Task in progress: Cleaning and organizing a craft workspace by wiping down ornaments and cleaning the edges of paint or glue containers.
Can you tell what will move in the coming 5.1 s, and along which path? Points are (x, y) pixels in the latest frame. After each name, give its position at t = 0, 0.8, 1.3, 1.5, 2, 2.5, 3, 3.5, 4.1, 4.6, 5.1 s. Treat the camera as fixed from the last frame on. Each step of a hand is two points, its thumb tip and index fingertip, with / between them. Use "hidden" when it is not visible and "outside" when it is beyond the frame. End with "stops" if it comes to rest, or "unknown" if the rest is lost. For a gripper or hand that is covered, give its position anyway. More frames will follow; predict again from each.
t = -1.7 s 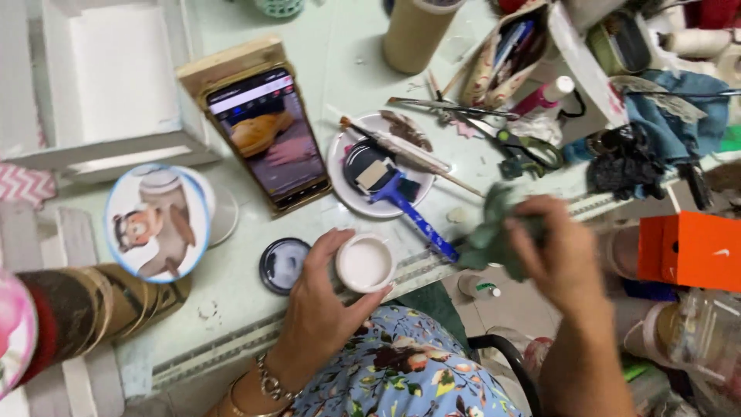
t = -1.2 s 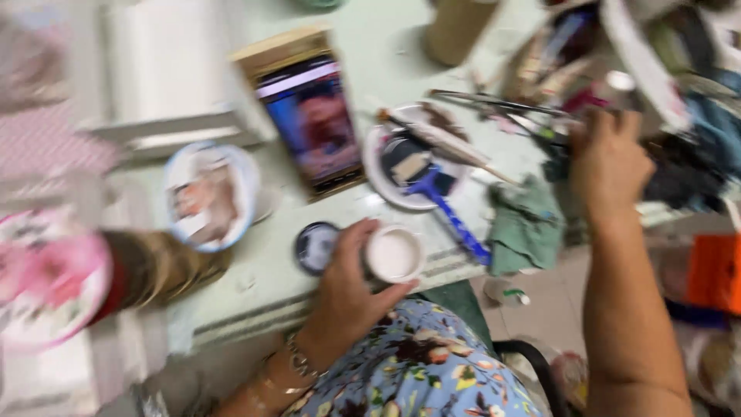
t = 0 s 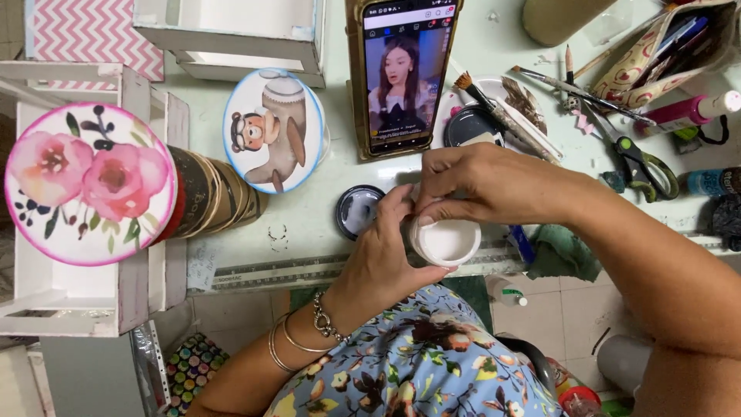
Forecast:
crumpled white tissue: (421, 219) (431, 214) (436, 210) (438, 211) (457, 216) (442, 206) (461, 227) (452, 225) (436, 297) (658, 247) (635, 208)
left hand: (452, 271)/(409, 184) (452, 271)/(420, 193) (450, 272)/(426, 196) (450, 267)/(426, 197) (464, 282)/(430, 206) (456, 270)/(440, 209) (456, 272)/(432, 215) (450, 276)/(435, 211) (449, 268)/(434, 210) (397, 266)/(360, 193) (432, 243)/(429, 221)
right hand: (419, 221)/(421, 211) (470, 231)/(473, 234) (436, 208)/(451, 206) (449, 212)/(463, 214) (465, 221)/(470, 222) (457, 209)/(466, 204) (476, 230)/(485, 236) (466, 227)/(479, 232) (436, 295)/(442, 305) (682, 255)/(682, 228) (668, 226)/(658, 215)

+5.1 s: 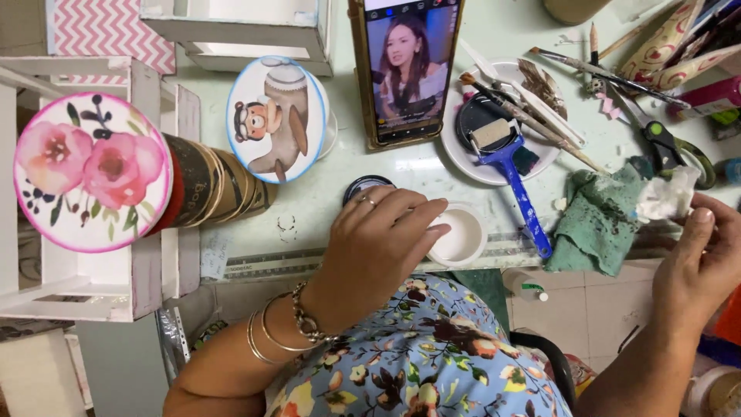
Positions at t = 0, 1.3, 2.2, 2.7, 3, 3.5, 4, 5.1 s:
round black jar lid: (368, 195) (385, 208) (436, 281) (388, 246) (381, 253) (375, 259) (378, 260) (371, 264)
crumpled white tissue: (668, 195) (677, 202) (677, 202) (677, 202) (642, 214) (506, 260) (532, 278) (494, 269)
left hand: (442, 229)/(440, 206) (318, 237)/(292, 228) (450, 309)/(447, 225) (358, 200)/(423, 224) (345, 208)/(415, 216) (342, 215)/(407, 230) (348, 217)/(411, 230) (336, 221)/(402, 235)
right hand: (706, 213)/(695, 201) (376, 261)/(350, 197) (441, 318)/(464, 267) (655, 219)/(654, 202) unknown

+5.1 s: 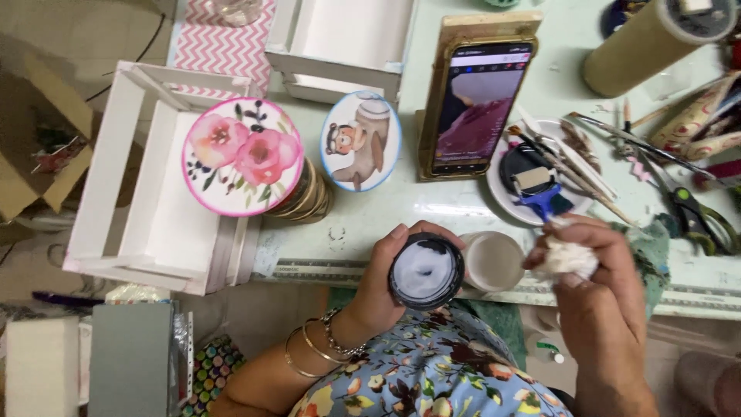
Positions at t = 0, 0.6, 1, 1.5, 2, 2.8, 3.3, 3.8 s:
round black jar lid: (426, 271) (442, 294) (443, 290) (443, 282) (449, 277) (449, 281) (434, 281) (420, 274)
crumpled white tissue: (565, 257) (529, 257) (541, 280) (560, 277) (474, 267) (479, 287) (458, 296) (442, 311)
left hand: (405, 227)/(459, 248) (422, 256)/(484, 254) (425, 249)/(488, 252) (423, 240)/(474, 255) (423, 241)/(475, 243) (417, 300)/(454, 239) (386, 279)/(443, 241) (389, 301)/(423, 243)
right hand: (569, 277)/(561, 238) (531, 272)/(540, 235) (557, 281)/(538, 269) (543, 287)/(556, 260) (466, 273)/(463, 258) (468, 276)/(477, 277) (477, 285)/(459, 268) (439, 298)/(429, 298)

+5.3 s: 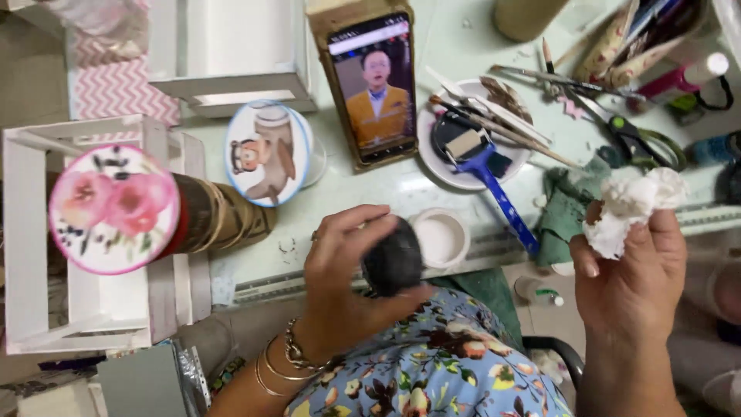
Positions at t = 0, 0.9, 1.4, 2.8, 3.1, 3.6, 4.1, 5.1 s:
small white paint jar: (440, 239) (440, 239) (440, 239) (440, 239) (440, 239) (430, 237) (435, 323) (371, 281)
round black jar lid: (391, 256) (439, 242) hidden (430, 213) (430, 213) (450, 243) (449, 322) (399, 250)
crumpled white tissue: (631, 205) (588, 206) hidden hidden hidden hidden hidden hidden
left hand: (428, 293)/(396, 223) (473, 270)/(454, 219) (331, 356)/(289, 339) (249, 297)/(245, 294) (309, 358)/(290, 307) (446, 272)/(419, 212) (454, 374)/(464, 272) (390, 320)/(355, 243)
right hand: (636, 222)/(629, 196) (562, 217)/(572, 191) unknown

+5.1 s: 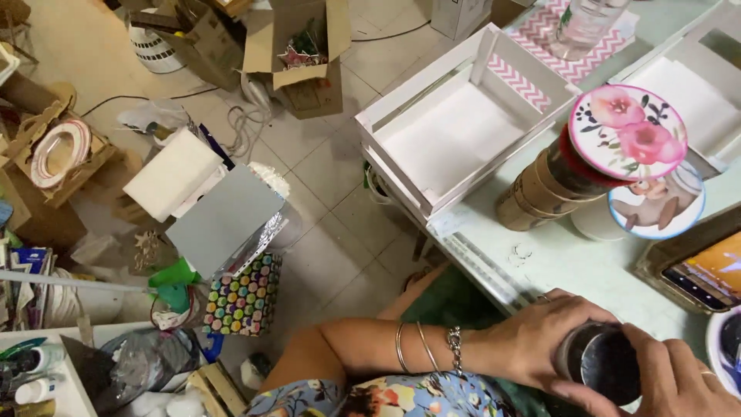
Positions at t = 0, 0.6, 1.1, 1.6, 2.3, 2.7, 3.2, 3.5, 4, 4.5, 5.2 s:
small white paint jar: (573, 357) (580, 334) (568, 349) hidden hidden hidden hidden hidden hidden (585, 299) (585, 299)
round black jar lid: (607, 364) (602, 341) (596, 356) (602, 357) (603, 377) (605, 351) (621, 381) (604, 365) (617, 369) (604, 290) (604, 290)
left hand: (586, 401)/(613, 323) (607, 375)/(618, 299) (586, 390)/(619, 322) (598, 397)/(625, 319) (592, 398)/(615, 351) (655, 342)/(645, 295) unknown
right hand: (563, 379)/(632, 323) (571, 362)/(634, 304) (606, 374)/(585, 327) (611, 359)/(592, 323) (613, 398)/(575, 351) (586, 340)/(596, 315) (695, 381)/(657, 352) (658, 363)/(639, 339) (678, 402)/(677, 353) outside outside

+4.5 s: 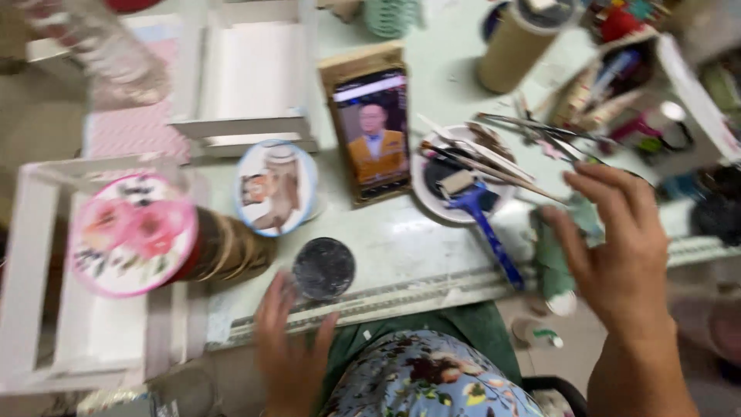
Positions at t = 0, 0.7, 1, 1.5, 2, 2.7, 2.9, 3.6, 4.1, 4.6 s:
stained green cloth: (563, 249) (639, 313) (481, 371) (499, 380) (488, 338) (435, 371) (445, 385) (377, 332) (362, 355) (404, 341)
left hand: (335, 319)/(281, 280) (331, 330)/(447, 303) outside/(475, 328) outside/(499, 358) (465, 344)/(467, 319) (457, 328)/(432, 323) (465, 336)/(447, 343) (361, 329)/(382, 325) (382, 374)/(385, 316) (414, 336)/(398, 299)
right hand: (544, 213)/(560, 183) (717, 291)/(685, 308) (494, 340)/(458, 330) (528, 353)/(509, 294) (491, 338)/(483, 310) (449, 359)/(440, 310) (481, 339)/(445, 339) (360, 222)/(370, 195) (406, 304)/(424, 258) (391, 336)/(416, 278)

